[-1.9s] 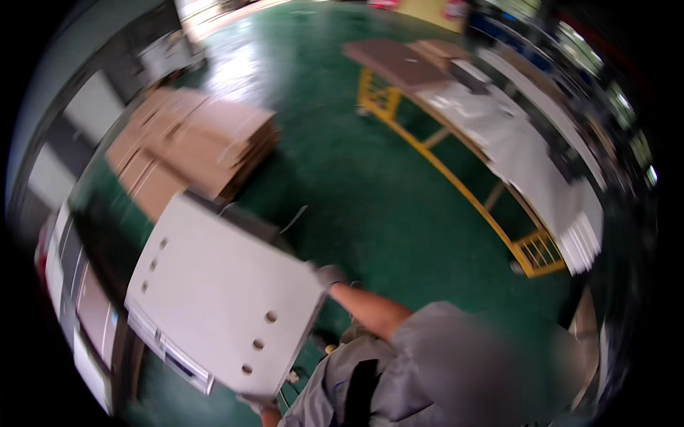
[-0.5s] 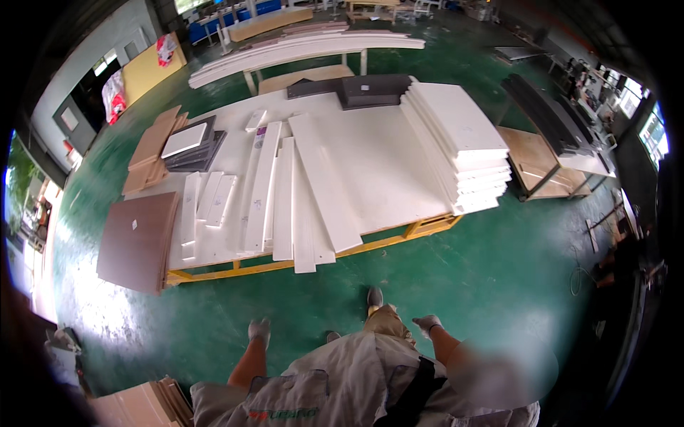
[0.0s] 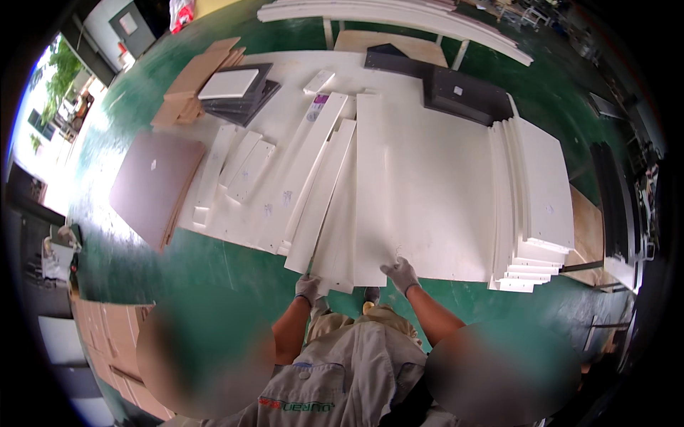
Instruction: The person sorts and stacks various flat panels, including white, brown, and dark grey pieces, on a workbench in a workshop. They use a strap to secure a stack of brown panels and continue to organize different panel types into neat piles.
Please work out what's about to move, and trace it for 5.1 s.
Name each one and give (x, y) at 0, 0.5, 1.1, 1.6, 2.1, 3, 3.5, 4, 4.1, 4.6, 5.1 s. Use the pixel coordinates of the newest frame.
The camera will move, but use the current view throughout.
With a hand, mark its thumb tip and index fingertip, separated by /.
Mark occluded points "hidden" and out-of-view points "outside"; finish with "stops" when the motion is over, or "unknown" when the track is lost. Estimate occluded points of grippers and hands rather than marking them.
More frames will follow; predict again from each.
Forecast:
wide white plank with stamp: hidden hidden (318, 213) (316, 189) (318, 211) (332, 186) (328, 272) outside outside outside outside
long plain white plank: (373, 190) (412, 204) (386, 198) (387, 207) (390, 199) (400, 203) (398, 232) (254, 402) outside outside outside
narrow white plank with stamp: (302, 174) (302, 174) (302, 174) (295, 169) (295, 188) (267, 173) stops
narrow white plank with purple sticker: (286, 169) (286, 169) (286, 169) (286, 169) (278, 159) (260, 156) stops
narrow plain white plank: (340, 213) (358, 185) (354, 187) (350, 158) (350, 158) hidden hidden hidden hidden hidden hidden
left hand: (320, 275)/(321, 274) (342, 285)/(338, 289) (357, 264)/(355, 263) (316, 248)/(286, 225) (314, 278)/(285, 258) (310, 227)/(298, 241) (337, 343)/(338, 349) outside outside outside outside
right hand: (383, 265)/(394, 262) (425, 266)/(429, 284) (393, 273)/(396, 291) (399, 284)/(402, 300) (404, 277)/(414, 289) (409, 266)/(412, 282) (415, 305)/(424, 303) (326, 415)/(329, 404) outside outside outside

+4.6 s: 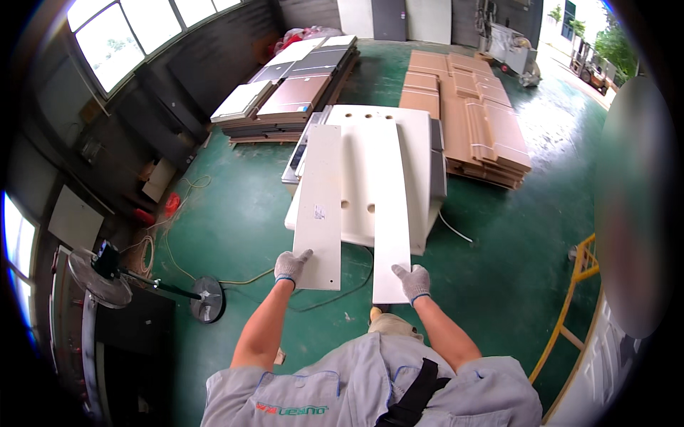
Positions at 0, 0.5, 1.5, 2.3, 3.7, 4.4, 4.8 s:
wide white plank with stamp: (320, 203) (315, 169) (312, 156) (332, 175) (591, 384) hidden hidden
long plain white plank: (389, 203) (340, 136) (307, 137) (405, 186) (584, 406) hidden hidden
left hand: (310, 252)/(297, 263) (302, 219)/(289, 230) (306, 210)/(294, 200) (306, 229)/(300, 234) (562, 378)/(559, 377) (601, 274)/(599, 258) (596, 248)/(592, 253)
right hand: (391, 268)/(402, 276) (351, 234)/(369, 242) (332, 239)/(350, 226) (383, 267)/(380, 282) (522, 424)/(519, 423) (581, 366)/(578, 370) (605, 329)/(603, 335)

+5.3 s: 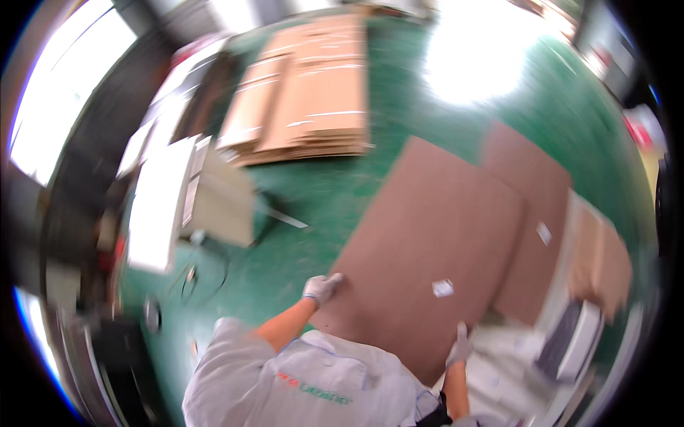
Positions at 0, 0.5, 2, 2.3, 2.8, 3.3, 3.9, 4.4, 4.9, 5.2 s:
brown panel with white label: (425, 256) (240, 259) (156, 209) (159, 209) (164, 210) (165, 234) (171, 227) (154, 223) stops
white plastic strap: (286, 219) hidden hidden hidden hidden hidden (232, 179) (160, 189) (154, 188) (147, 185)
left hand: (340, 276)/(333, 290) (219, 328)/(228, 337) (138, 246)/(140, 246) (139, 239)/(141, 235) (139, 240)/(147, 245) (140, 268)/(148, 271) (135, 269)/(143, 273) (137, 261)/(141, 263) (133, 193)/(132, 192) (123, 186)/(124, 184)
right hand: (467, 324)/(464, 323) (324, 274)/(336, 280) (177, 237)/(186, 232) (179, 233)/(189, 224) (186, 238)/(198, 242) (180, 269)/(190, 271) (220, 168)/(227, 171) (161, 189)/(162, 182) stops

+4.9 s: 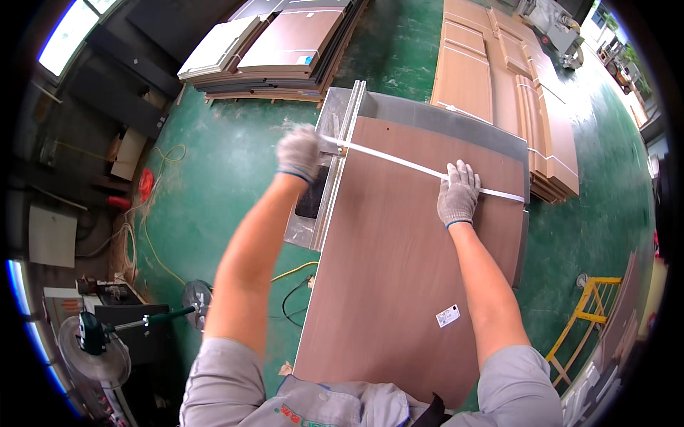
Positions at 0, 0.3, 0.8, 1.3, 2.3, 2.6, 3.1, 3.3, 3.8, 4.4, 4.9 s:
white plastic strap: (411, 165) (386, 145) (404, 136) (387, 141) (395, 122) (397, 123) (407, 119) (402, 140) (451, 182) stops
left hand: (307, 138)/(305, 135) (277, 108)/(275, 102) (332, 138)/(330, 141) (303, 229)/(280, 216) (303, 127)/(304, 127) (299, 129)/(299, 127) (340, 138)/(335, 144) (334, 161)/(320, 151) (308, 345)/(312, 343) (305, 341)/(316, 341) (303, 338)/(300, 339)
right hand: (445, 177)/(451, 165) (447, 175)/(453, 163) (446, 177)/(452, 163) (447, 175)/(454, 163) (447, 176)/(453, 164) (447, 176)/(453, 164) (446, 176)/(452, 163) (447, 177)/(453, 164) (434, 190)/(457, 170) (463, 370)/(462, 363) (461, 369)/(459, 362)

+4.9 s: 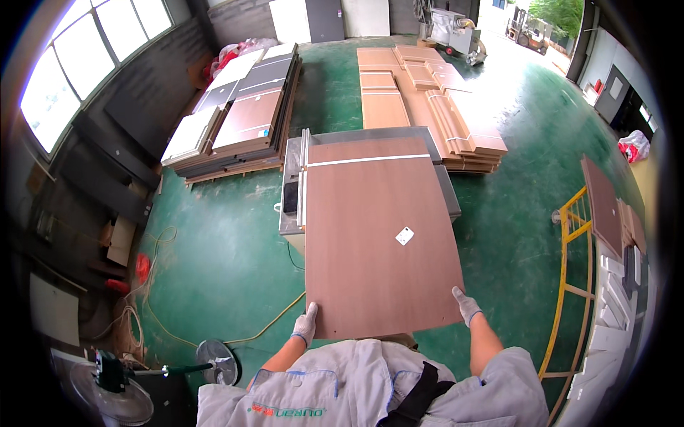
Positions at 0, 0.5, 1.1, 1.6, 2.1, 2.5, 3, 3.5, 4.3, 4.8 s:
brown panel with white label: (381, 226) (375, 237) (382, 214) (361, 168) (342, 137) (347, 145) (346, 164) (346, 160) (352, 157) (348, 152)
white plastic strap: hidden hidden hidden (417, 148) (417, 148) (417, 148) (417, 148) (424, 189) (450, 167) (302, 174)
left hand: (313, 304)/(313, 319) (295, 301)/(300, 313) (309, 289)/(317, 293) (316, 233)/(317, 234) (298, 182)/(300, 188) (299, 190)/(301, 196) (278, 204)/(282, 208) (281, 198)/(282, 213) (285, 200)/(285, 215) (311, 182)/(313, 174)
right hand: (454, 288)/(456, 295) (441, 308)/(441, 315) (464, 271)/(471, 282) (435, 195)/(440, 208) (399, 152)/(408, 167) (405, 165)/(415, 178) (394, 202)/(397, 216) (430, 185)/(429, 196) (451, 164)/(449, 167) (324, 187)/(323, 179)

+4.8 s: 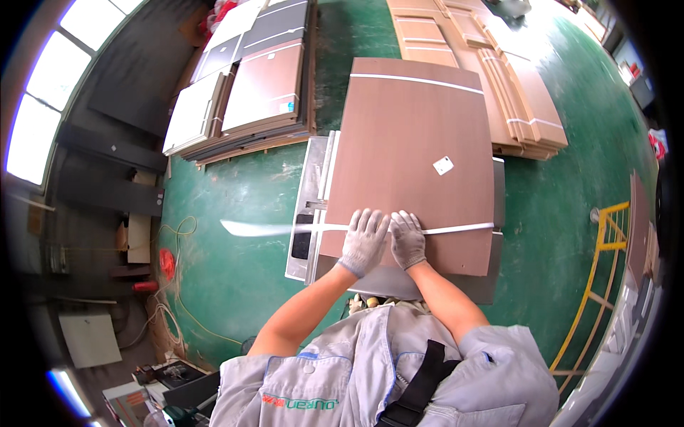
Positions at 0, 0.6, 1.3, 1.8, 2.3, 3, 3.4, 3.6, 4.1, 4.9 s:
white plastic strap: (369, 227) (355, 211) (346, 200) (371, 185) (360, 201) (417, 224) stops
left hand: (379, 233)/(381, 220) (251, 186)/(252, 183) (265, 187)/(268, 186) (310, 194)/(311, 191) (285, 254)/(271, 251) (236, 323)/(240, 326) (212, 220)/(213, 225) (226, 190)/(226, 193) (259, 129)/(260, 130) (430, 80)/(416, 86)
right hand: (393, 230)/(391, 219) (401, 219)/(404, 208) (402, 222)/(405, 211) (401, 224)/(404, 210) (397, 220)/(401, 208) (386, 204)/(411, 203) (383, 203)/(407, 206) (381, 210)/(404, 212) (401, 230)/(411, 258) (407, 291)/(391, 301)

